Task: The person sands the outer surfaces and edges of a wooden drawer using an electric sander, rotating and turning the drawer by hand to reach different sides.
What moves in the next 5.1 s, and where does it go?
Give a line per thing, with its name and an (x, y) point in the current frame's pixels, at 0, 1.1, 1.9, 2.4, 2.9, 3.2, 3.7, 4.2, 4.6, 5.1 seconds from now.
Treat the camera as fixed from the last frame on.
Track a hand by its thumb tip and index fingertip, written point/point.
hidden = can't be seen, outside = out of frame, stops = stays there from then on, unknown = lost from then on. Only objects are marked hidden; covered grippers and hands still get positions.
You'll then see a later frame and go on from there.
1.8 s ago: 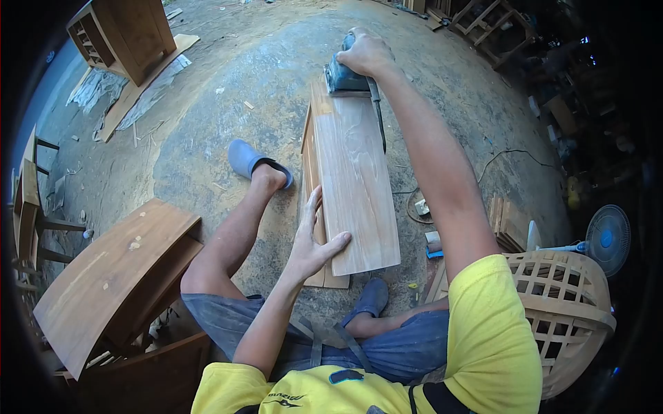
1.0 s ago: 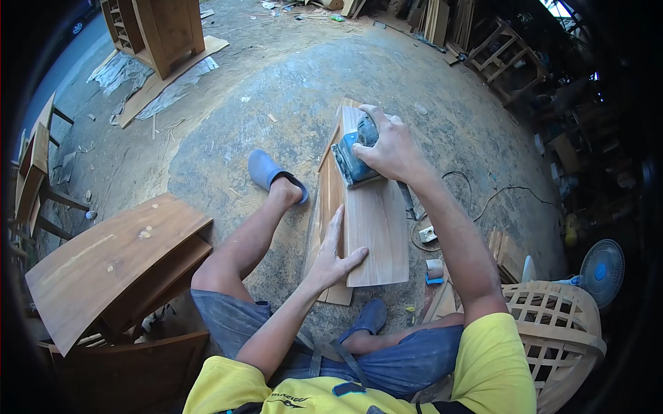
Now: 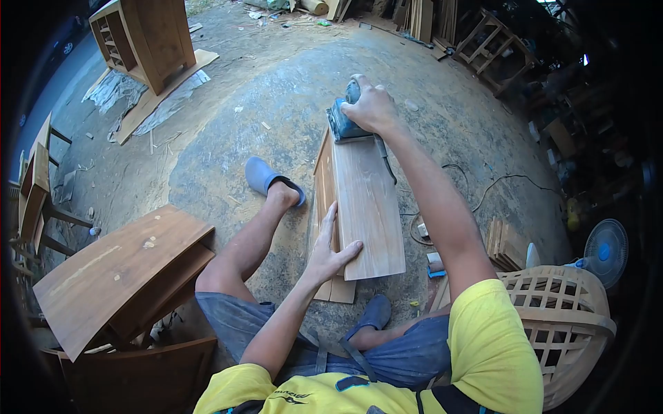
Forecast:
blue electric palm sander: (349, 116) (338, 95) (336, 113) (372, 168) (372, 119) (372, 105) (396, 237) (362, 111) (336, 159) (341, 98)
light wooden drawer: (362, 203) (361, 197) (360, 204) (361, 200) (361, 197) (362, 196) (357, 192) (359, 198) (360, 204) (344, 196)
right hand: (346, 105)/(358, 77) (330, 82)/(344, 60) (331, 102)/(340, 73) (375, 165)/(382, 125) (369, 107)/(378, 79) (368, 91)/(379, 66) (400, 243)/(410, 197) (359, 98)/(371, 73) (336, 150)/(339, 109) (337, 82)/(347, 56)

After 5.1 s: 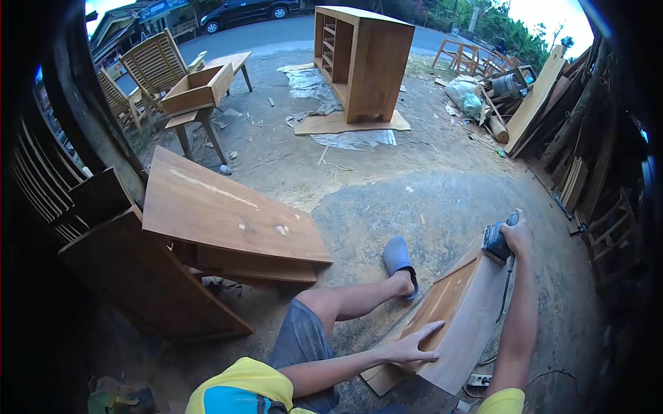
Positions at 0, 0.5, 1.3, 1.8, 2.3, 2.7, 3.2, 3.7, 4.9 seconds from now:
blue electric palm sander: (498, 240) (498, 250) (499, 252) (479, 317) (505, 263) (479, 340) (506, 263) (475, 324) (479, 290)
light wooden drawer: (456, 316) (459, 320) (461, 319) (459, 313) (459, 320) (463, 321) (463, 321) (463, 321) (453, 333)
left hand: (437, 358)/(443, 321) (438, 360)/(442, 321) (438, 359)/(443, 321) (437, 358)/(443, 322) (436, 359)/(442, 322) (428, 332)/(433, 324) outside (423, 302)/(434, 315) (398, 369)/(397, 355)
right hand: (504, 227)/(519, 209) (506, 237)/(518, 217) (505, 241)/(518, 218) (486, 318)/(504, 283) (514, 251)/(526, 230) (481, 346)/(501, 315) (512, 250)/(523, 237) (479, 326)/(498, 294) (482, 283)/(501, 256)

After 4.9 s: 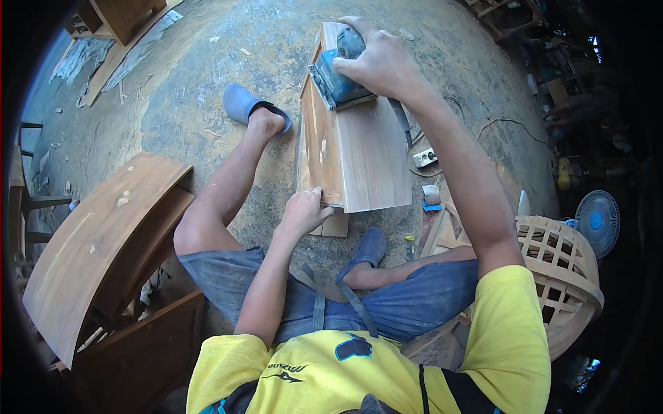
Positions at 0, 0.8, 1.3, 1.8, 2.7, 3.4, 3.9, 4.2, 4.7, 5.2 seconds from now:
blue electric palm sander: (342, 72) (387, 165) (369, 20) (388, 130) (404, 141) (373, 189) (365, 190) (356, 97) (343, 34) (340, 16)
light wooden drawer: (357, 132) (350, 114) (355, 122) (349, 115) (349, 119) (341, 112) (349, 113) (356, 129) (359, 125) (358, 121)
right hand: (340, 62)/(344, 19) (394, 173)/(401, 111) (362, 4)/outside (396, 129)/(402, 78) (409, 143)/(425, 93) (378, 190)/(396, 130) (372, 194)/(385, 131) (356, 86)/(371, 42) (335, 21)/outside outside

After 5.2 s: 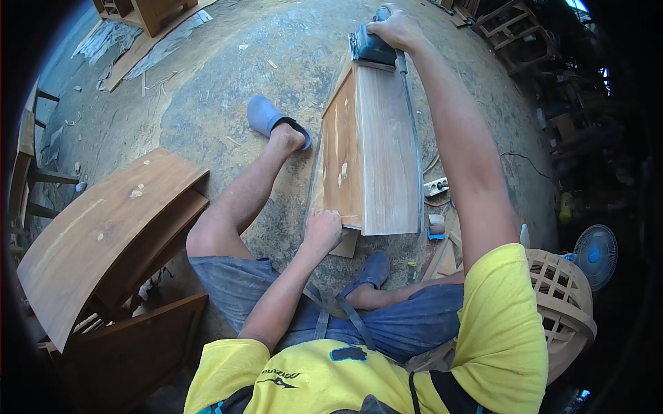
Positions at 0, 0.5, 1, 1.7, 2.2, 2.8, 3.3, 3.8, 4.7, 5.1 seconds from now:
blue electric palm sander: (374, 45) (394, 186) (405, 141) (393, 52) (421, 204) (417, 87) (424, 96) (426, 217) (407, 179) (415, 117)
light wooden drawer: (376, 147) (370, 136) (371, 145) (370, 146) (367, 139) (367, 150) (366, 153) (363, 146) (382, 154) (382, 154)
left hand: (344, 232)/(332, 222) (346, 229)/(331, 222) (346, 230)/(331, 222) (346, 232)/(330, 224) (346, 232)/(331, 224) (342, 231)/(329, 223) (339, 230)/(328, 224) (343, 230)/(328, 224) (409, 219)/(400, 162) (428, 136)/(420, 117)
right hand: (371, 26)/(386, 11) (399, 186)/(419, 133) (410, 135)/(426, 93) (390, 39)/(405, 18) (425, 211)/(446, 162) (420, 76)/(433, 48) (431, 87)/(438, 65) (426, 225)/(449, 176) (408, 184)/(427, 145) (476, 236)/(484, 209)

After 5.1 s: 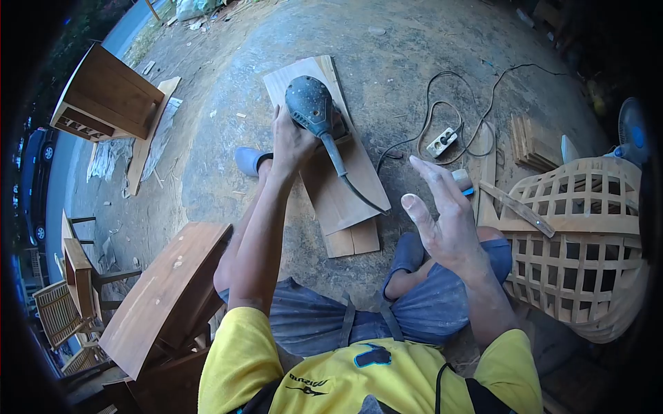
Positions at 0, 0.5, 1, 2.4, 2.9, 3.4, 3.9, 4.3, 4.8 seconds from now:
blue electric palm sander: (314, 110) (296, 59) (318, 90) (277, 75) (295, 55) (336, 134) (340, 150) (322, 140) (329, 182)
left hand: (336, 117)/(323, 104) (312, 61)/(299, 58) (336, 96)/(323, 88) (291, 74)/(278, 69) (311, 56)/(298, 54) (358, 142)/(344, 129) (361, 159)/(350, 144) (343, 147)/(328, 131) (352, 190)/(338, 179)
right hand: (406, 198)/(417, 158) (427, 205)/(434, 170) (424, 198)/(433, 164) (415, 202)/(422, 168) (416, 201)/(423, 171) (438, 188)/(440, 167) (443, 199)/(447, 177) (442, 199)/(446, 180) (436, 201)/(441, 180)

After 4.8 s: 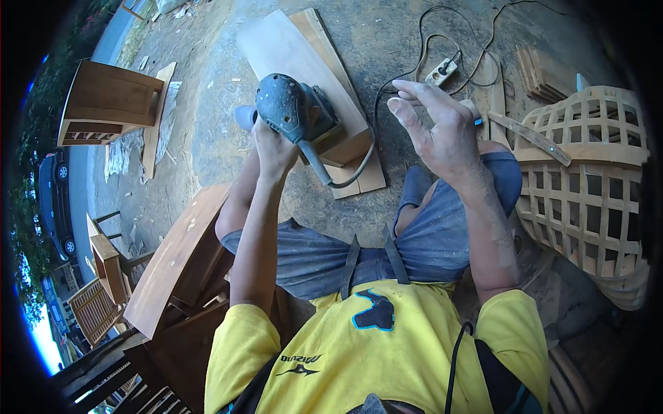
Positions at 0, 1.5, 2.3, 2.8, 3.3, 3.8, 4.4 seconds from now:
blue electric palm sander: (293, 110) (255, 13) (229, 33) (270, 64) (257, 79) (276, 121) (294, 83)
left hand: (316, 113)/(303, 106) (268, 9)/(259, 12) (240, 27)/(231, 29) (290, 65)/(276, 57) (273, 80)/(260, 76) (300, 126)/(284, 113) (320, 99)/(285, 71)
right hand: (393, 102)/(402, 84) (396, 91)/(402, 71) (385, 108)/(390, 85) (384, 109)/(386, 89) (383, 116)/(390, 95) (375, 118)/(378, 97) (261, 88)/(281, 44)

